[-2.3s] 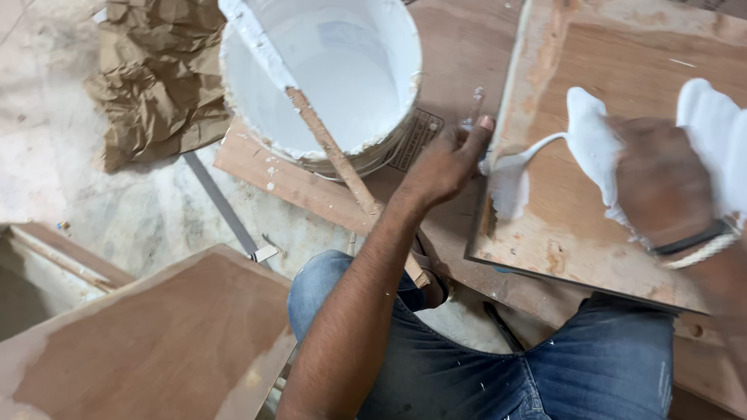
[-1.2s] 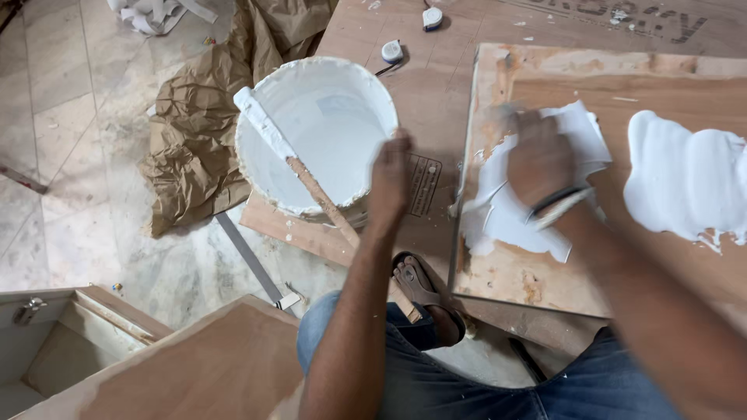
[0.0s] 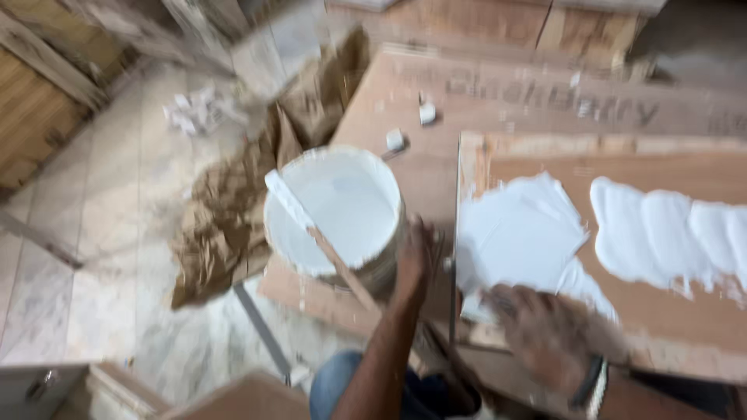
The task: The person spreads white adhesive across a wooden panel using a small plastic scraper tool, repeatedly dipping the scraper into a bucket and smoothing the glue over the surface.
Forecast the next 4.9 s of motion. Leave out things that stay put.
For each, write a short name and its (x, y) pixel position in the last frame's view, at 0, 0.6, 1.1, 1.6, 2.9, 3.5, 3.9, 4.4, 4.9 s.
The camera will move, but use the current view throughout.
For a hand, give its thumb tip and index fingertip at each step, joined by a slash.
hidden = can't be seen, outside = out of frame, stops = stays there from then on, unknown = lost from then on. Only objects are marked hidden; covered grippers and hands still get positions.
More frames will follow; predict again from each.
wooden panel coated with white glue: (642, 251) (642, 251) (642, 251) (642, 251) (606, 242) (625, 241) (626, 242) (618, 239) (613, 235)
small white plastic scraper: (488, 306) (492, 359) (478, 282) (515, 248) (528, 358) (556, 350) (553, 168) (618, 167) (456, 146)
left hand: (411, 220)/(430, 232) (425, 220)/(451, 239) (427, 214)/(450, 240) (447, 234)/(453, 245) (451, 230)/(448, 237) (428, 215)/(425, 229) (422, 224)/(424, 243) (441, 230)/(438, 256) (431, 229)/(424, 246)
right hand: (520, 324)/(491, 286) (533, 354)/(504, 322) (501, 287)/(500, 277) (537, 265)/(533, 249) (571, 365)/(540, 329) (592, 356)/(561, 325) (553, 191)/(550, 168) (613, 179)/(624, 154) (463, 165)/(462, 141)

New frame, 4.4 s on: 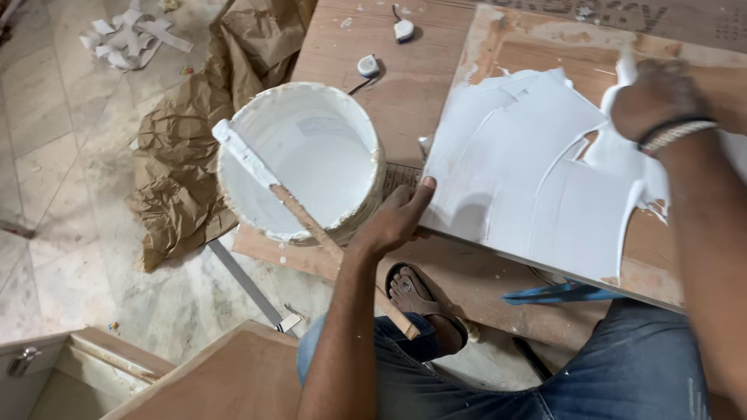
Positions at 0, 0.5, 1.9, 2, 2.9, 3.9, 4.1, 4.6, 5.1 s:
small white plastic scraper: (628, 72) (435, 70) (459, 153) (521, 128) (345, 146) (533, 134) (427, 232) (529, 146) (540, 132)
left hand: (428, 180)/(427, 207) (416, 181)/(410, 197) (300, 174)/(332, 172) (305, 173)/(337, 171) (308, 182)/(336, 181) (354, 177)/(373, 181) (365, 179)/(384, 190) (388, 175)/(413, 204) (391, 186)/(417, 209)
right hand: (622, 88)/(635, 55) (446, 94)/(442, 63) (482, 189)/(467, 159) (533, 166)/(527, 135) (388, 163)/(389, 144) (542, 165)/(539, 139) (469, 264)/(455, 225) (552, 178)/(541, 154) (561, 164)/(552, 139)

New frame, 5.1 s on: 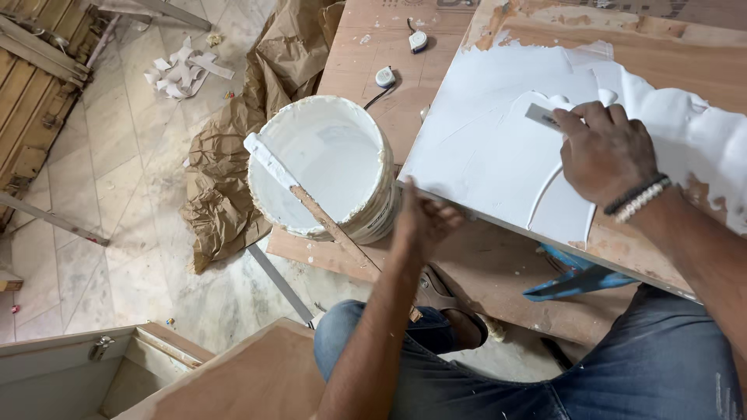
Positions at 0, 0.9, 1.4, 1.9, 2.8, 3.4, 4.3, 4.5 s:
wooden panel coated with white glue: (624, 140) (624, 147) (630, 134) (621, 130) (630, 125) (624, 119) (625, 108) (617, 116)
small white plastic scraper: (542, 115) (540, 263) (527, 230) (575, 184) (607, 186) (605, 201) (513, 175) (464, 245)
left hand: (401, 177)/(428, 200) (463, 180)/(493, 200) (427, 148)/(461, 164) (453, 166)/(488, 183) (437, 155)/(484, 173) (456, 156)/(490, 186) (395, 149)/(427, 155) (376, 154)/(411, 156)
right hand: (564, 145)/(555, 121) (578, 262)/(553, 233) (580, 244)/(556, 221) (603, 215)/(585, 185) (644, 216)/(623, 197) (645, 227)/(616, 198) (549, 204)/(528, 164) (519, 255)/(501, 221)

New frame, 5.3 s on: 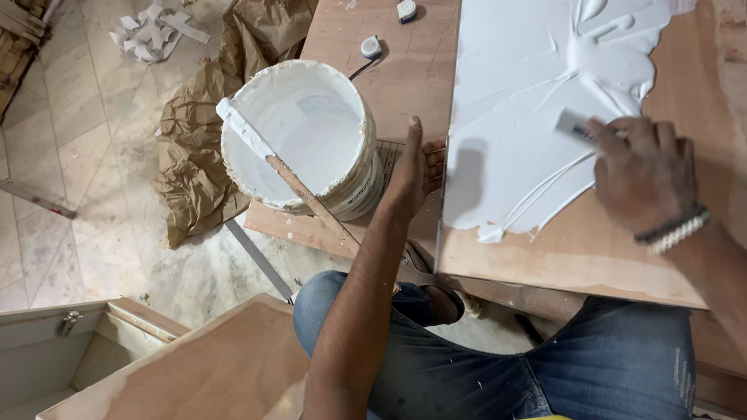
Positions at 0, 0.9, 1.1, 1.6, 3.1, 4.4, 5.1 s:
wooden panel coated with white glue: (601, 82) (596, 88) (595, 93) (595, 87) (600, 94) (590, 94) (581, 94)
small white plastic scraper: (577, 127) (452, 252) (511, 179) (509, 248) (464, 276) (457, 292) (474, 248)
left hand: (412, 123)/(448, 144) (386, 126)/(407, 139) (390, 131)/(415, 149) (427, 137)/(435, 177) (370, 120)/(401, 132) (399, 132)/(424, 159) (387, 137)/(392, 157)
right hand: (602, 163)/(579, 133) (498, 254)/(471, 221) (543, 216)/(513, 182) (550, 260)/(512, 232) (502, 301)/(492, 259) (495, 297)/(472, 255) (520, 247)/(505, 228)

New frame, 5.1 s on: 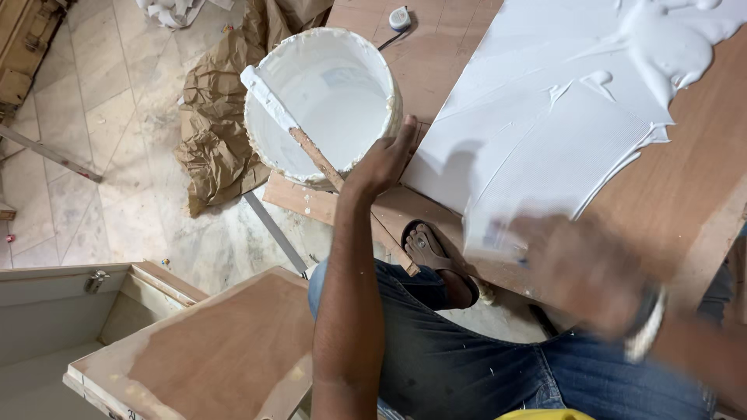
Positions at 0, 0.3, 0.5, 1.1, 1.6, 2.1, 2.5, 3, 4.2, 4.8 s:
wooden panel coated with white glue: (619, 82) (614, 82) (611, 77) (619, 79) (606, 83) (602, 84) (606, 89) (608, 90) (608, 87) (602, 88)
small white plastic scraper: (493, 236) (538, 74) (441, 240) (485, 260) (515, 275) (567, 138) (572, 198) (604, 334) (588, 97) (514, 179)
left hand: (411, 118)/(412, 140) (389, 110)/(419, 142) (384, 106)/(414, 137) (396, 117)/(396, 155) (402, 116)/(401, 156) (391, 116)/(395, 158) (402, 113)/(394, 152) (420, 110)/(407, 117) (403, 110)/(405, 115) (389, 97)/(399, 107)
right hand: (541, 237)/(526, 217) (562, 103)/(532, 79) (479, 243)/(465, 222) (527, 261)/(517, 249) (551, 269)/(539, 248) (610, 172)/(581, 146) (627, 217)/(579, 197) (644, 338)/(596, 302) (634, 123)/(610, 109) (633, 199)/(600, 182)

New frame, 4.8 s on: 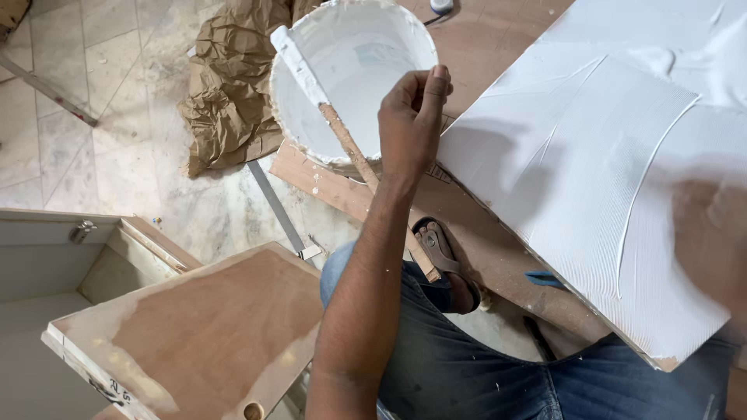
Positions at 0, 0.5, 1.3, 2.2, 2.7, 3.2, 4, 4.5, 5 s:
wooden panel coated with white glue: (648, 99) (648, 99) (648, 99) (682, 109) (699, 142) (746, 126) (674, 124) (659, 99) (662, 91)
small white plastic scraper: (557, 185) (480, 247) outside outside hidden hidden (619, 238) (523, 316) (502, 299)
left hand: (442, 73)/(447, 87) (431, 74)/(438, 87) (498, 70)/(477, 73) outside outside (503, 136)/(467, 121) (485, 124)/(457, 120) (463, 117)/(461, 132) (467, 98)/(467, 115)
right hand: (673, 226)/(640, 202) (522, 252)/(507, 222) outside outside unknown

